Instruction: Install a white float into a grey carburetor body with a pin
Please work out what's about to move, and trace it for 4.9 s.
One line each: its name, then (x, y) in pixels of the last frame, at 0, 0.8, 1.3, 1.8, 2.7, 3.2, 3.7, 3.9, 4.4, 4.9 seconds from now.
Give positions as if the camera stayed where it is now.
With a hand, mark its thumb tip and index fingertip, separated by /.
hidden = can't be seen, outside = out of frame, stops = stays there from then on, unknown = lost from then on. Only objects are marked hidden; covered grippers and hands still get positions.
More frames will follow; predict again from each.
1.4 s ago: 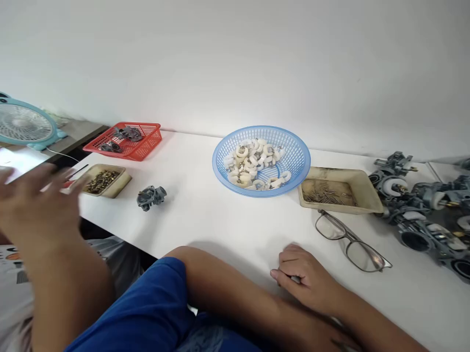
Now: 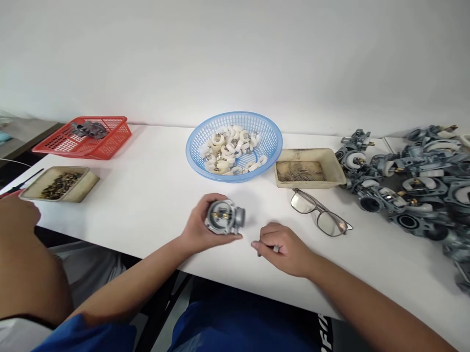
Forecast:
grey carburetor body: (224, 217) (262, 211) (264, 216) (265, 212) (266, 212) (265, 213) stops
white plastic float: (258, 163) (258, 163) (258, 163) (258, 163) (260, 166) (258, 154) (284, 204) (283, 197) (269, 203) (278, 204)
left hand: (236, 237)/(221, 201) (282, 232)/(262, 203) (282, 240)/(267, 208) (282, 234)/(267, 205) (282, 236)/(266, 204) (282, 235)/(267, 205) (282, 232)/(265, 203) (282, 230)/(264, 203) (274, 224)/(262, 202) (278, 229)/(263, 204)
right hand: (256, 239)/(270, 257) (310, 201)/(307, 224) (284, 146)/(290, 147) (292, 175)/(295, 175) (239, 158)/(242, 155) (254, 157)/(247, 136) (275, 207)/(275, 195) (275, 201)/(271, 194) (271, 207)/(261, 203) (268, 211)/(269, 204)

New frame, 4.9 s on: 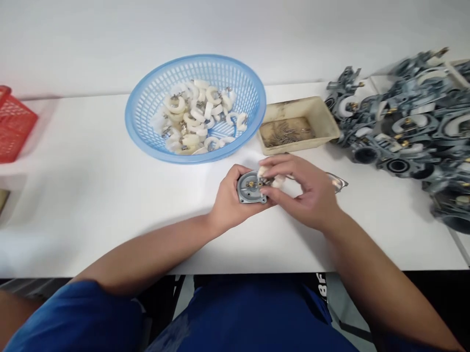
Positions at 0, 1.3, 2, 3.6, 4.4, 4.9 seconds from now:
grey carburetor body: (253, 189) (258, 200) (260, 203) (262, 198) hidden hidden
white plastic float: (270, 177) (284, 177) (285, 167) (282, 177) (267, 193) (265, 193)
left hand: (273, 205)/(251, 180) (279, 222)/(241, 185) (279, 232)/(251, 181) (267, 228)/(254, 188) unknown
right hand: (260, 189)/(262, 180) (276, 199)/(282, 156) (286, 171)/(277, 151) (279, 188)/(268, 164) (264, 215)/(253, 176) (261, 216)/(254, 174)

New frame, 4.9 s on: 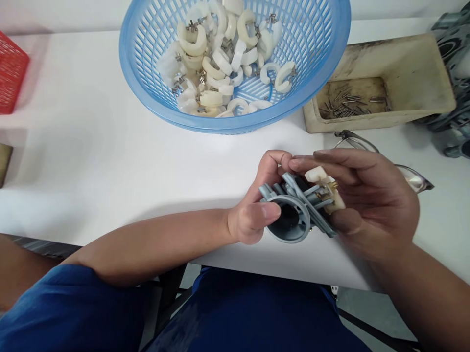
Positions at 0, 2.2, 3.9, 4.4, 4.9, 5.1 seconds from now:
white plastic float: (325, 189) (305, 185) (304, 174) (304, 174) (301, 175) (305, 178)
right hand: (330, 230)/(324, 157) (333, 231)/(322, 170) (388, 167)/(333, 162) unknown

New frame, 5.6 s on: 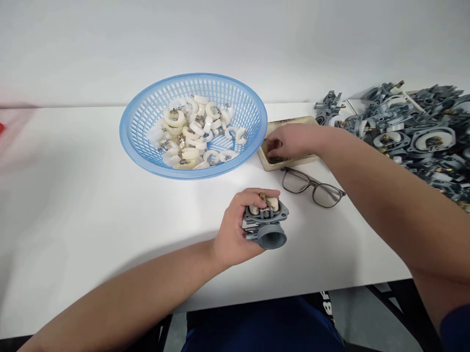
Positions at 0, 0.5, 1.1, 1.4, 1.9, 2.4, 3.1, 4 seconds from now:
thin metal pin: hidden hidden hidden hidden (284, 131) (273, 189) (272, 204) (271, 208)
right hand: (275, 160)/(274, 155) (270, 159)/(279, 154) (286, 158)/(293, 152) (290, 150)/(294, 149) (286, 125)/(288, 131) (278, 187)/(280, 191) (281, 202)/(280, 200) (279, 203)/(279, 216)

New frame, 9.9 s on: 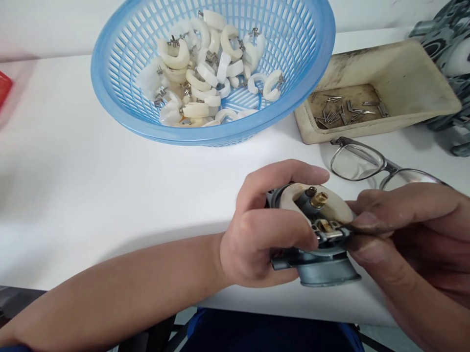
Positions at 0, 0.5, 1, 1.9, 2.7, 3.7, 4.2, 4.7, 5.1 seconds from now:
grey carburetor body: (312, 241) (315, 238) (318, 233) (327, 270) (322, 253) (330, 216) hidden hidden outside
white plastic float: (316, 203) (316, 202) (316, 200) (324, 241) (315, 235) (323, 194) hidden hidden outside
thin metal pin: (335, 235) (332, 233) (328, 228) (340, 275) (336, 264) (327, 214) hidden hidden hidden
left hand: (328, 263)/(308, 231) (319, 255)/(307, 232) (334, 271)/(303, 224) (350, 329)/(319, 291) (327, 294)/(317, 272) (335, 261)/(312, 186) (309, 214)/(319, 164) (309, 216)/(323, 193) (312, 224)/(329, 205)
right hand: (339, 247)/(352, 237) (343, 245)/(364, 242) (301, 287)/(323, 185) (319, 289)/(326, 217) (310, 264)/(332, 207) (306, 282)/(301, 177) unknown

